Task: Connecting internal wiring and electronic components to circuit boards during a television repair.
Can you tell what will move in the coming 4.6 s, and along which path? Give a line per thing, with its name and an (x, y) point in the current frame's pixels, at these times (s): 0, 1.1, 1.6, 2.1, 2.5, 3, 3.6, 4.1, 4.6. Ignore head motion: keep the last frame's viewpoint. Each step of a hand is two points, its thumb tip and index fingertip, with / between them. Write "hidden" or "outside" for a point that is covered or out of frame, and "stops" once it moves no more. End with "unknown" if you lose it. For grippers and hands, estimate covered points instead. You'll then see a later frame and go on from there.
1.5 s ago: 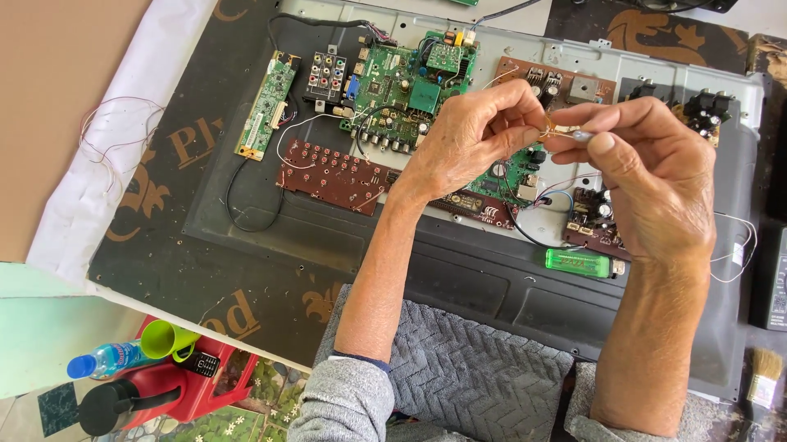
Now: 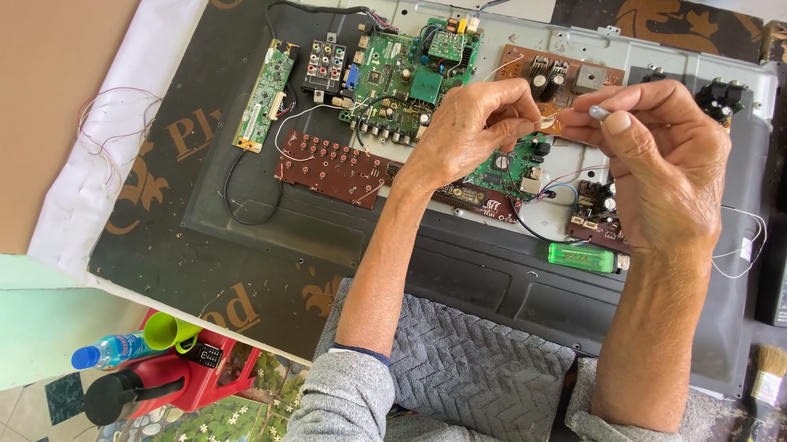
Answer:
small grey pen-like tool: (599, 113) (617, 103) (614, 117) (690, 95) (783, 83) outside outside outside outside
short thin white wire: (544, 122) (536, 86) (556, 119) (536, 92) (536, 105) (565, 133) (573, 138) (575, 164) (605, 231)
left hand: (536, 128)/(535, 129) (521, 91)/(523, 96) (555, 117)/(550, 122) (520, 94)/(519, 99) (523, 100)/(523, 106) (559, 130)/(557, 131) (572, 138)/(566, 144) (587, 167)/(582, 172) (596, 220)/(595, 225)
right hand: (609, 116)/(608, 110) (631, 106)/(629, 104) (627, 117)/(620, 113) (714, 98)/(705, 93) outside/(784, 90) outside outside outside outside

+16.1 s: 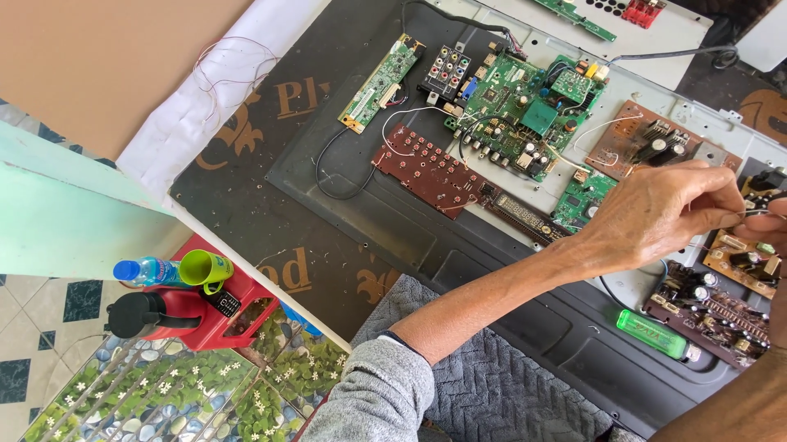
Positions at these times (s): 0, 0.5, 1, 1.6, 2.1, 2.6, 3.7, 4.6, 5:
small grey pen-like tool: hidden hidden outside outside (771, 198) (724, 205) (739, 203) outside outside
short thin white wire: (748, 212) (749, 212) (756, 217) (607, 156) (573, 185) (581, 190) (568, 168) (573, 165) (617, 163)
left hand: (736, 219)/(732, 219) (736, 217)/(733, 216) (736, 218)/(734, 212) (629, 123)/(632, 127) (608, 163)/(608, 167) (600, 175)/(600, 175) (584, 127)/(586, 132) (588, 141)/(591, 147) (607, 154)/(607, 163)

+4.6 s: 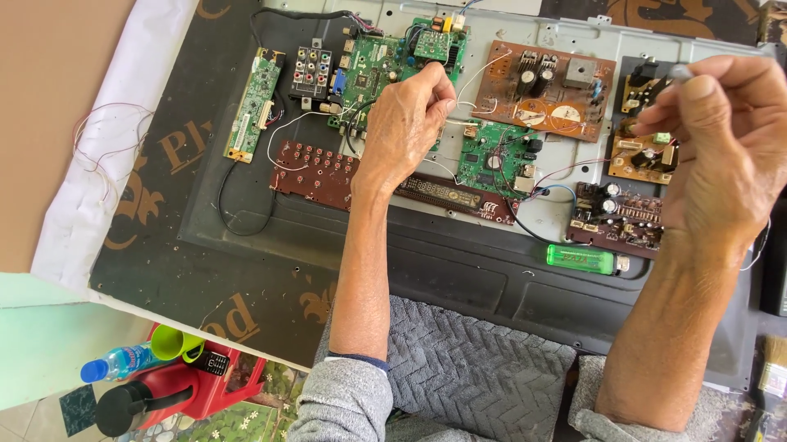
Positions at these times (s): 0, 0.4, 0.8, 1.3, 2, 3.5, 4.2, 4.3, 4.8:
small grey pen-like tool: (680, 74) (721, 65) (709, 70) (708, 73) (675, 79) (595, 126) (616, 108) (615, 108) (606, 116)
short thin white wire: (440, 129) (483, 111) (489, 112) (490, 118) (461, 155) (510, 131) (475, 136) (478, 129) (504, 99)
left hand: (445, 100)/(448, 106) (472, 105)/(474, 115) (473, 122)/(482, 132) (483, 112)/(483, 122) (474, 122)/(476, 128) (505, 146)/(500, 132) (501, 154)/(494, 162) (508, 145)/(501, 146) (536, 129)/(535, 142)
right hand: (704, 74)/(708, 70) (736, 72)/(731, 72) (726, 73)/(720, 75) (726, 76)/(721, 77) (694, 85)/(690, 79) (606, 124)/(608, 114) (631, 108)/(631, 104) (628, 108)/(628, 105) (614, 121)/(611, 116)

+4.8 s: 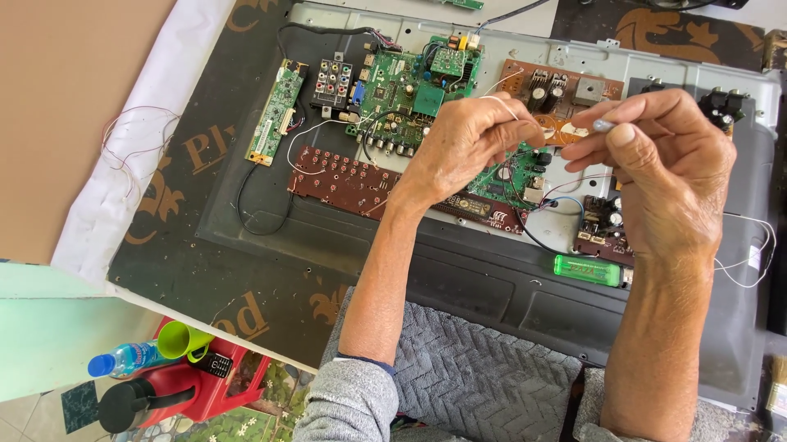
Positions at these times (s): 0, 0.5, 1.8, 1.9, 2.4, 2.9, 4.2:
small grey pen-like tool: (603, 125) (593, 157) (628, 113) (631, 108) (624, 109) (625, 110) (560, 130)
short thin white wire: (509, 108) hidden (547, 123) (547, 123) (502, 133) (462, 187) (466, 167)
left hand: (538, 135)/(537, 149) (552, 162)/(569, 152) (545, 131)/(542, 127) (545, 128)/(539, 131) (486, 140)/(486, 145) (453, 148)/(466, 163) (430, 148)/(443, 161)
right hand: (609, 130)/(607, 125) (607, 154)/(594, 142) (638, 115)/(626, 114) (638, 111)/(629, 110) (638, 111)/(628, 110) (640, 111)/(632, 111) (559, 131)/(564, 126)

